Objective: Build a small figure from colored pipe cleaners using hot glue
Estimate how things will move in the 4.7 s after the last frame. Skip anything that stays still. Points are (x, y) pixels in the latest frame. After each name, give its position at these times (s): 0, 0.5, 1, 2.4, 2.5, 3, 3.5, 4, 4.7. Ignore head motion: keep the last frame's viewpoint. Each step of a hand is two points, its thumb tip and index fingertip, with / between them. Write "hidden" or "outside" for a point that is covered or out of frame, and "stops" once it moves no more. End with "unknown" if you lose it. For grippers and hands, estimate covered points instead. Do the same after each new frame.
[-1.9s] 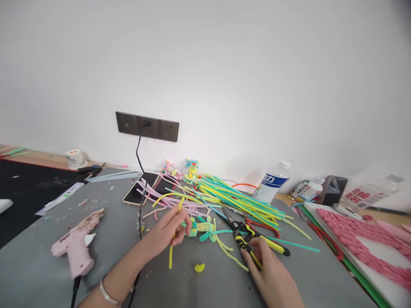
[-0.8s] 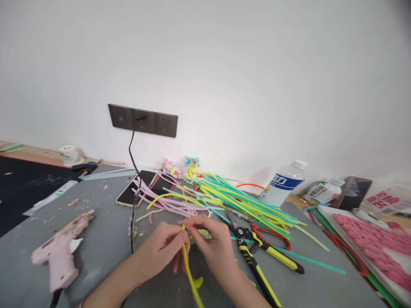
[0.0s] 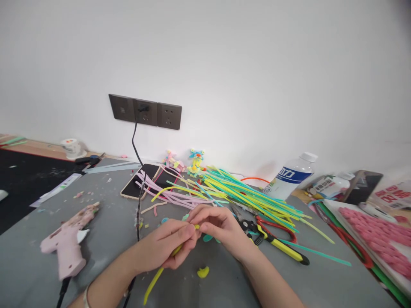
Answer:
long yellow pipe cleaner: (164, 265) (165, 267) (168, 262) (166, 262) (166, 262) (167, 259) (164, 259) (169, 253) (180, 250)
left hand: (197, 225)/(186, 251) (197, 227)/(182, 250) (195, 219)/(176, 255) (194, 223)/(183, 247) (195, 222)/(184, 248) (195, 220)/(186, 246) (195, 221)/(179, 248) (195, 216)/(193, 234) (196, 218)/(197, 234)
right hand: (200, 226)/(191, 226) (197, 239)/(196, 231) (193, 229)/(194, 229) (195, 227)/(194, 227) (195, 228)/(195, 228) (196, 224)/(195, 222) (197, 236)/(192, 228) (199, 218)/(198, 223) (198, 214)/(199, 226)

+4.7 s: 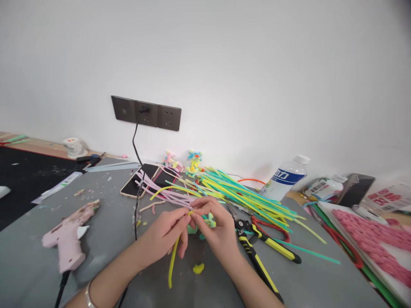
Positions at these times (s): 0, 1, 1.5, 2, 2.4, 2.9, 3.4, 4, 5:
long yellow pipe cleaner: (176, 245) (157, 258) (159, 258) (160, 256) (171, 246) (174, 245) (172, 233) (160, 252) (171, 244)
left hand: (192, 215)/(193, 230) (193, 222)/(188, 244) (194, 219)/(186, 241) (192, 215)/(190, 236) (191, 212)/(190, 233) (191, 213)/(190, 232) (191, 215)/(187, 232) (192, 215)/(190, 236) (196, 217)/(187, 237)
right hand: (194, 211)/(195, 222) (194, 233)/(196, 228) (192, 229)/(195, 226) (192, 222)/(191, 219) (192, 218)/(190, 218) (192, 217)/(193, 218) (195, 221)/(195, 221) (194, 217)/(196, 224) (202, 212)/(193, 212)

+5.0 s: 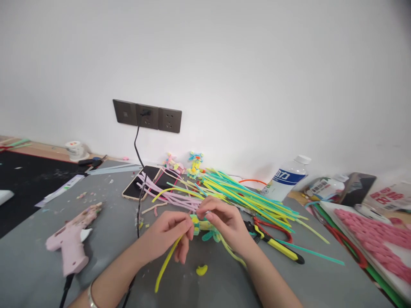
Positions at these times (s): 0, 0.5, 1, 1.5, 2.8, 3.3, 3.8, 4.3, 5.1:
black and yellow pliers: (253, 230) (253, 230) (253, 230) (253, 230) (249, 234) (255, 236) (310, 238) (298, 255) (229, 238)
long yellow pipe cleaner: (174, 246) (170, 259) (175, 265) (180, 260) (174, 235) (185, 214) (187, 211) (190, 213) (174, 243)
left hand: (198, 218)/(189, 239) (201, 236)/(192, 259) (201, 235)/(194, 258) (201, 231)/(200, 253) (194, 215)/(187, 225) (190, 212)/(192, 221) (191, 211)/(191, 222) (192, 216)/(195, 224) (194, 217)/(201, 214)
right hand: (204, 213)/(196, 214) (200, 247)/(198, 235) (198, 246)/(201, 241) (200, 236)/(201, 231) (250, 247)/(254, 231) (270, 255)/(260, 231) (307, 261)/(303, 255) (292, 285)/(284, 260) (240, 255)/(236, 234)

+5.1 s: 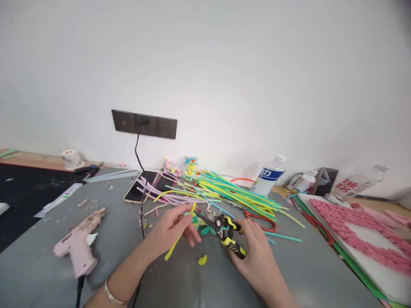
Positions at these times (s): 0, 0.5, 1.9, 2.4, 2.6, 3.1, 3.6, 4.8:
black and yellow pliers: (225, 229) (227, 235) (237, 268) (260, 238) (253, 235) stops
long yellow pipe cleaner: (179, 237) (179, 244) (178, 258) (175, 235) (171, 218) (164, 198) hidden hidden
small folded yellow pipe cleaner piece: hidden hidden hidden (223, 288) (223, 288) (223, 288) hidden (198, 221)
left hand: (194, 212)/(200, 211) (197, 220)/(201, 224) (208, 247)/(204, 258) (195, 218)/(199, 224) (190, 208)/(194, 211) (172, 200)/(175, 189) (174, 201)/(175, 187) (199, 218)/(192, 224)
right hand: (234, 244)/(230, 226) (240, 251)/(234, 232) (252, 288)/(237, 258) (261, 249)/(268, 237) (249, 239)/(260, 227) (220, 289)/(218, 282) (226, 279)/(224, 289) (199, 222)/(197, 214)

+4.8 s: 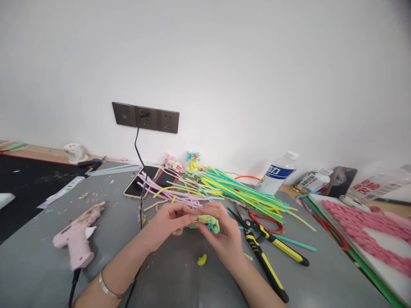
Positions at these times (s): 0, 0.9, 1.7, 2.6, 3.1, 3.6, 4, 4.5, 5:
small curved yellow pipe cleaner piece: (202, 260) (202, 260) (202, 260) (202, 260) (202, 260) (206, 249) (198, 219) stops
small folded yellow pipe cleaner piece: (197, 219) (195, 215) (195, 227) (203, 221) (211, 209) (213, 207) (208, 218) (204, 222) (202, 224)
left hand: (198, 215)/(191, 222) (198, 216)/(191, 224) (196, 226)/(190, 234) (200, 236)/(197, 233) (200, 273)/(202, 262) (202, 256)/(203, 254) (196, 222)/(195, 222) (199, 223)/(200, 213) (203, 222)/(198, 221)
right hand: (198, 220)/(196, 211) (196, 219)/(195, 223) (194, 228)/(191, 222) (202, 219)/(202, 221) (210, 209)/(211, 209) (212, 207)/(212, 206) (207, 218)/(206, 218) (202, 224)/(203, 221) (200, 226)/(202, 226)

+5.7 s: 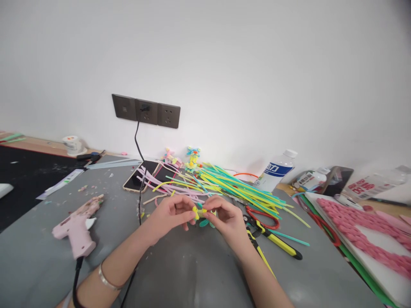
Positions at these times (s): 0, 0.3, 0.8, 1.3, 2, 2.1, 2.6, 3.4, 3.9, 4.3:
small folded yellow pipe cleaner piece: (204, 211) (200, 214) (200, 216) (200, 219) (200, 218) (199, 217) (208, 223) (201, 217) hidden hidden
left hand: (200, 213)/(195, 211) (200, 215)/(196, 215) (201, 216)/(196, 216) (200, 218)/(198, 222) (199, 216)/(197, 219) (199, 217)/(196, 219) (196, 208)/(192, 206) (199, 216)/(197, 211) (200, 221)/(200, 214) (198, 219)/(202, 216)
right hand: (203, 213)/(203, 211) (199, 216)/(197, 213) (201, 214)/(201, 214) (202, 213)/(199, 215) (200, 213)/(198, 213) (200, 213)/(197, 213) (207, 223)/(208, 223) (202, 216)/(201, 217) (203, 214)/(204, 220) (203, 215)/(204, 221)

